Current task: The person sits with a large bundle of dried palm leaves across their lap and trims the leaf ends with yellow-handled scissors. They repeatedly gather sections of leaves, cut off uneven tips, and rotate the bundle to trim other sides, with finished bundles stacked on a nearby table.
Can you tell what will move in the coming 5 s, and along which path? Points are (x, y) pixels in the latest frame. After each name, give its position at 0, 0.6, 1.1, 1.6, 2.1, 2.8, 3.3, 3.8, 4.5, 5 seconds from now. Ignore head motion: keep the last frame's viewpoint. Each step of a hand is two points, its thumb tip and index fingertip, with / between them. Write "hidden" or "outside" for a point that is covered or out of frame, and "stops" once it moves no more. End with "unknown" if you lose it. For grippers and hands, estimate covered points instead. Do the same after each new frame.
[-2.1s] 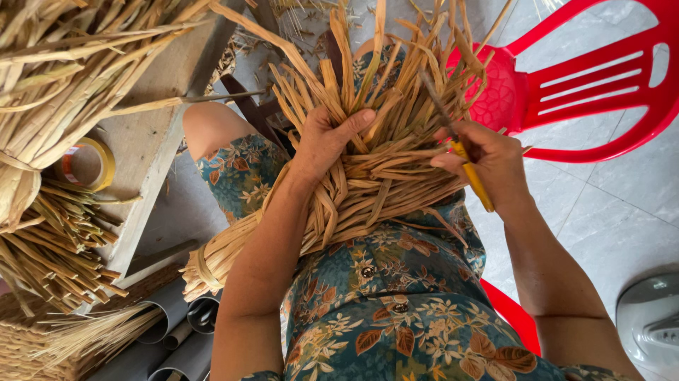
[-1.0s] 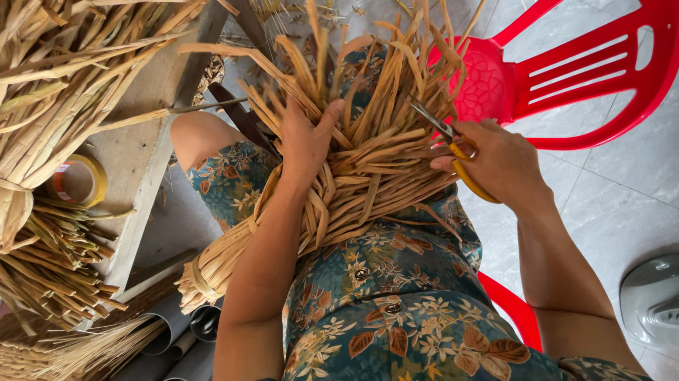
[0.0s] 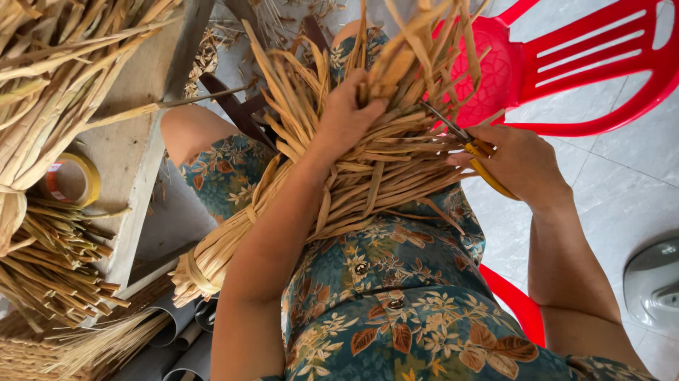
yellow-handled scissors: (470, 147) (492, 153) (437, 137) (430, 131) (431, 139) (433, 141) (471, 115) (454, 121) (483, 117) (470, 140)
left hand: (386, 100)/(379, 91) (351, 79)/(370, 72) (335, 75)/(371, 78) (360, 89)/(370, 89) (363, 94)/(372, 87) (366, 96)/(374, 93) (363, 92)/(370, 94) (379, 104)/(380, 78) (345, 80)/(336, 58) (409, 113)/(387, 66)
right hand: (448, 163)/(462, 142) (464, 174)/(476, 121) (411, 160)/(425, 105) (403, 152)/(424, 99) (404, 161)/(418, 112) (405, 161)/(424, 117) (435, 131)/(451, 101) (419, 145)/(445, 90) (446, 132)/(463, 101) (446, 156)/(471, 144)

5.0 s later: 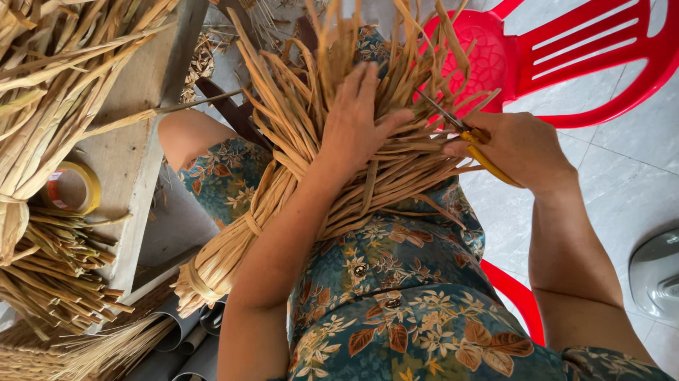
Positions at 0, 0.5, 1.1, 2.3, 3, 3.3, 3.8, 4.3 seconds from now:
large bundle of dried palm leaves: (335, 171) (338, 173) (337, 172) (338, 175) (316, 182) (316, 182) (251, 152) (180, 107)
yellow-handled scissors: (467, 134) (479, 139) (522, 121) (450, 121) (453, 116) (450, 113) (544, 76) (462, 122)
left hand: (404, 110)/(382, 64) (378, 108)/(369, 86) (363, 91)/(367, 73) (368, 98)/(383, 95) (345, 137)/(296, 84) (297, 255)/(254, 179) (200, 239)/(214, 188) (158, 153)/(236, 95)
right hand: (443, 151)/(469, 139) (457, 157)/(476, 145) (487, 145)/(506, 95) (429, 146)/(433, 101) (437, 139)/(433, 107) (436, 131)/(432, 107) (513, 104)/(515, 72) (440, 176)/(433, 97)

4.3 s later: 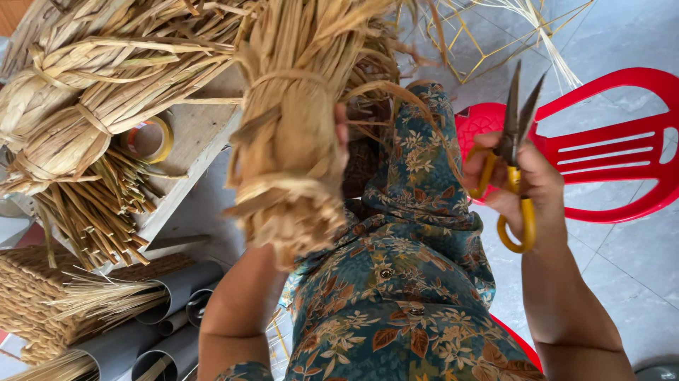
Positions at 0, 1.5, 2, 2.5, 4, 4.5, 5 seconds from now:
large bundle of dried palm leaves: (302, 90) hidden hidden (232, 62) (232, 104) (222, 112) (211, 122)
yellow-handled scissors: (509, 164) (577, 29) (482, 177) (418, 172) (469, 164) (409, 213) (430, 226)
right hand: (482, 201)/(488, 142) (565, 34)/outside (445, 212)/(475, 132) (396, 201)/(414, 135) (439, 199)/(471, 135) (398, 249)/(394, 181) (424, 261)/(404, 199)

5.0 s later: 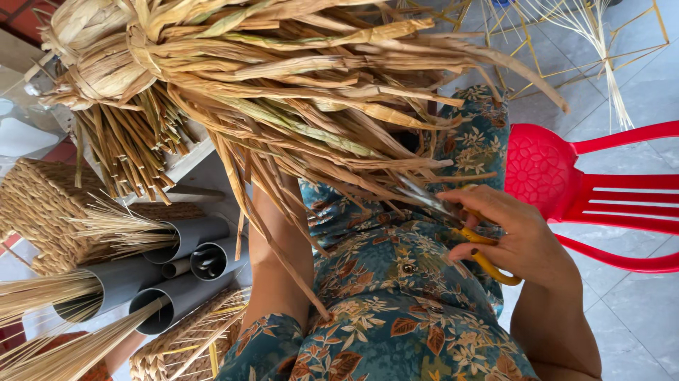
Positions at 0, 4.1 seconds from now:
large bundle of dried palm leaves: (276, 74) outside
yellow-handled scissors: (465, 229) outside
left hand: (150, 1)/outside (450, 84)/(464, 48)
right hand: (451, 262)/(444, 196) (635, 173)/outside

